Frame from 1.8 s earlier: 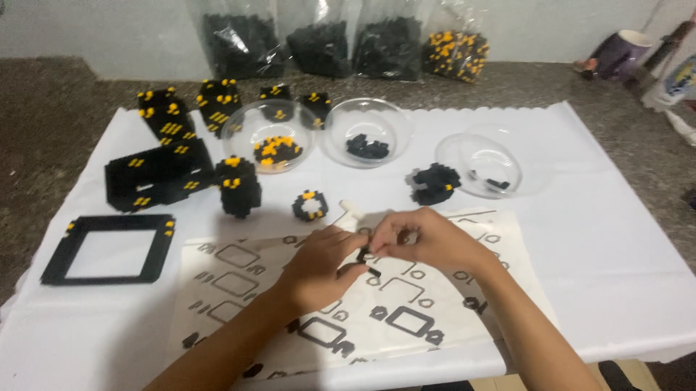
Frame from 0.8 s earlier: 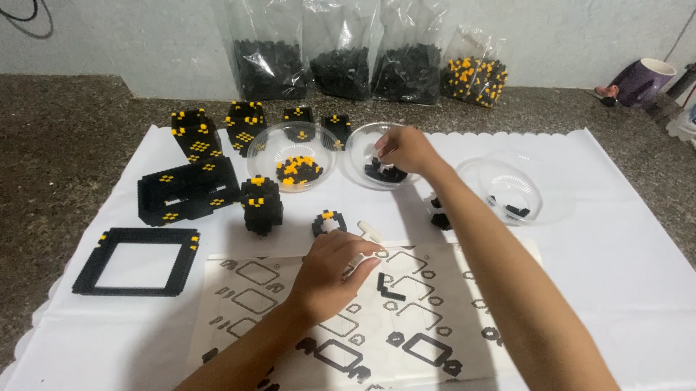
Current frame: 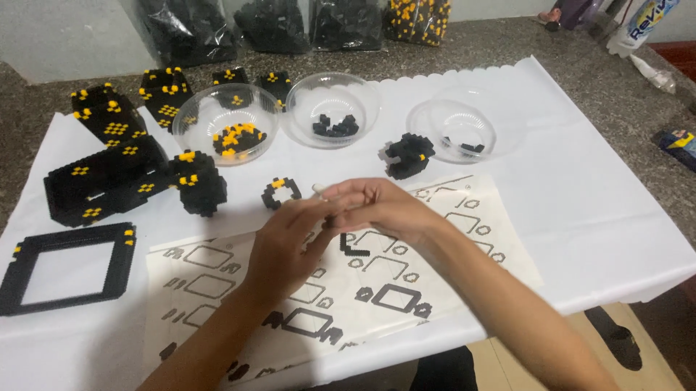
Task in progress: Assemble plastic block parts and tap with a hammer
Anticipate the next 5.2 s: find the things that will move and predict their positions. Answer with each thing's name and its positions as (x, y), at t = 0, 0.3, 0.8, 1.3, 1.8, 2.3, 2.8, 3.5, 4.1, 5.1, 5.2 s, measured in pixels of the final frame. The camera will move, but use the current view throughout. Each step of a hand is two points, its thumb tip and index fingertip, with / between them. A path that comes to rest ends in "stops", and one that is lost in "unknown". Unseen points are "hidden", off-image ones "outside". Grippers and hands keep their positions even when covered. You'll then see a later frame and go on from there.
black L-shaped block assembly: (349, 248) (349, 248) (349, 248) (349, 248) (349, 248) (349, 250) (340, 216) stops
small dark gray block: hidden hidden (342, 219) (344, 201) (344, 194) (351, 191) (346, 200) stops
small black block: hidden hidden hidden (316, 125) (339, 115) stops
left hand: (335, 227)/(338, 210) (338, 230)/(340, 211) (338, 230)/(336, 208) (312, 134)/(322, 123) (317, 168)/(314, 165) (353, 259)/(354, 235) (338, 211)/(342, 201) (338, 203)/(333, 190) stops
right hand: (336, 220)/(320, 197) (337, 228)/(321, 206) (348, 222)/(329, 203) (353, 200)/(341, 191) (355, 199)/(345, 187) (359, 197)/(350, 188) (355, 198)/(347, 188) stops

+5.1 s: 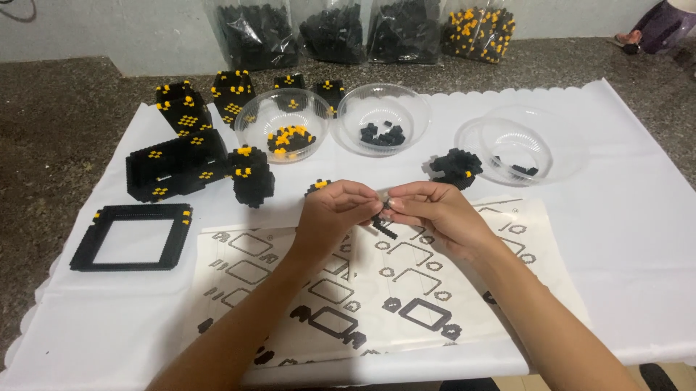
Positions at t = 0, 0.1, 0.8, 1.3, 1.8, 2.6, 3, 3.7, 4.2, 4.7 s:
small white plastic hammer: hidden hidden hidden hidden hidden (371, 209) (367, 187) (383, 220) (382, 220) (379, 216)
black L-shaped block assembly: (382, 223) (382, 222) (382, 223) (384, 225) (387, 222) (390, 239) stops
small dark gray block: (386, 204) (387, 203) (386, 203) (386, 208) (385, 206) (388, 225) (388, 228) hidden hidden hidden
left hand: (376, 207)/(377, 196) (377, 208)/(375, 197) (380, 206)/(377, 197) (382, 207)/(380, 199) (378, 204)/(375, 198) (355, 220)/(354, 201) (345, 182)/(349, 194) (353, 220)/(357, 215) stops
right hand: (391, 205)/(386, 194) (392, 205)/(387, 194) (391, 205)/(386, 194) (391, 206)/(386, 195) (392, 207)/(385, 199) (397, 224)/(388, 218) (398, 224)/(388, 218) (392, 237)/(382, 212) (394, 237)/(383, 212) (391, 243)/(382, 217)

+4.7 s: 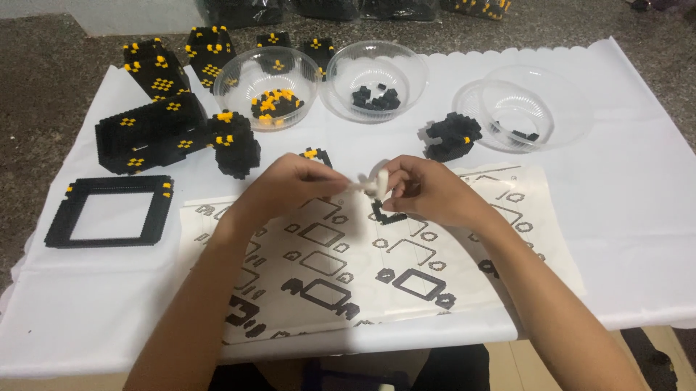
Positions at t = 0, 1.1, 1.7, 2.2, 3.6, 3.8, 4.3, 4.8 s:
small white plastic hammer: (372, 185) (377, 185) (375, 201) (382, 204) (380, 192) (384, 215) (378, 196) (355, 159)
black L-shaped block assembly: (383, 213) (384, 212) (385, 214) (384, 212) (380, 211) (379, 213) (380, 210) (375, 189)
left hand: (344, 187)/(349, 185) (349, 189)/(352, 184) (350, 199)/(355, 192) (356, 205)/(360, 198) (351, 197)/(358, 190) (357, 210)/(363, 201) (349, 194)/(352, 187) (347, 172)/(345, 166)
right hand: (384, 212)/(375, 185) (386, 211)/(376, 184) (388, 212)/(370, 182) (398, 224)/(371, 186) (393, 227)/(373, 186) (393, 224)/(373, 187) (392, 225)/(370, 183) (393, 210)/(373, 162)

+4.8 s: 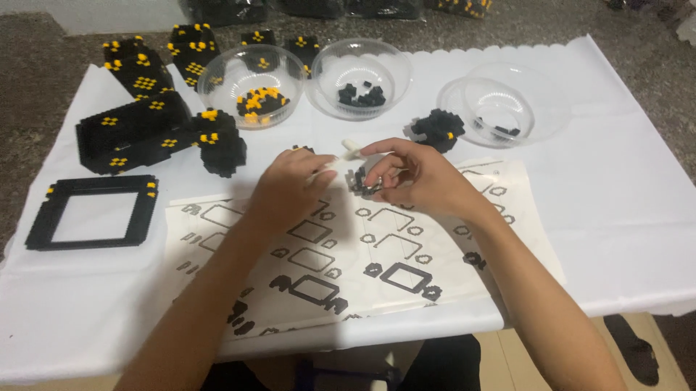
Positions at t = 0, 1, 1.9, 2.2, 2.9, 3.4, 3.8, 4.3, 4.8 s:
black L-shaped block assembly: (363, 184) (325, 157) (343, 168) (344, 167) (342, 169) (337, 168) (340, 171) (337, 174) (344, 176)
small black block: (367, 84) (367, 84) hidden hidden (375, 137) (368, 146) (361, 149) (354, 155) (353, 156)
left hand: (336, 168)/(333, 162) (321, 152)/(321, 142) (339, 157)/(343, 150) (339, 155)/(336, 150) (340, 158)/(341, 149) (333, 159)/(338, 147) (337, 160)/(341, 148) (339, 158)/(343, 148) (344, 163)/(340, 149)
right hand: (381, 204)/(361, 158) (368, 159)/(362, 137) (370, 86)/(367, 83) (371, 68)/(370, 73) (382, 133)/(374, 131) (376, 147)/(366, 137) (370, 157)/(360, 141) (363, 165)/(354, 145) (365, 164)/(356, 146)

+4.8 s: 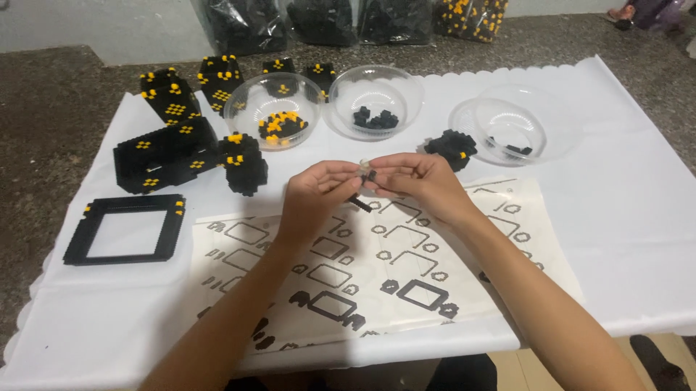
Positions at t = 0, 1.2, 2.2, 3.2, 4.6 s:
small white plastic hammer: (363, 166) (363, 166) (363, 166) (363, 166) (362, 205)
black L-shaped block assembly: (360, 194) (359, 197) (359, 199) (372, 229) (372, 231)
small black block: (369, 176) (367, 179) (367, 181) (370, 214) hidden
left hand: (360, 182)/(357, 169) (360, 185)/(356, 170) (359, 187)/(357, 168) (343, 188)/(337, 175) (335, 200)/(336, 198)
right hand: (380, 183)/(371, 166) (379, 185)/(370, 172) (380, 187)/(368, 175) (381, 208)/(371, 204) (382, 220)/(372, 207)

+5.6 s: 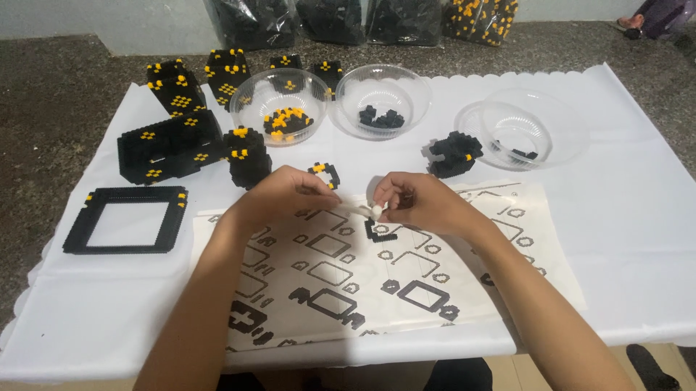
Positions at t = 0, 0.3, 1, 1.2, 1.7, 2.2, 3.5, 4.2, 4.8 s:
small white plastic hammer: (365, 210) (366, 205) (366, 206) (367, 211) (370, 225) (382, 233) (367, 208) (381, 223) (364, 213)
left hand: (334, 205)/(337, 201) (339, 196)/(340, 196) (340, 198)/(342, 196) (337, 203)/(341, 200) (344, 213)/(346, 207) (365, 224)/(368, 220) (338, 202)/(340, 200) (352, 214)/(354, 212) (338, 206)/(339, 205)

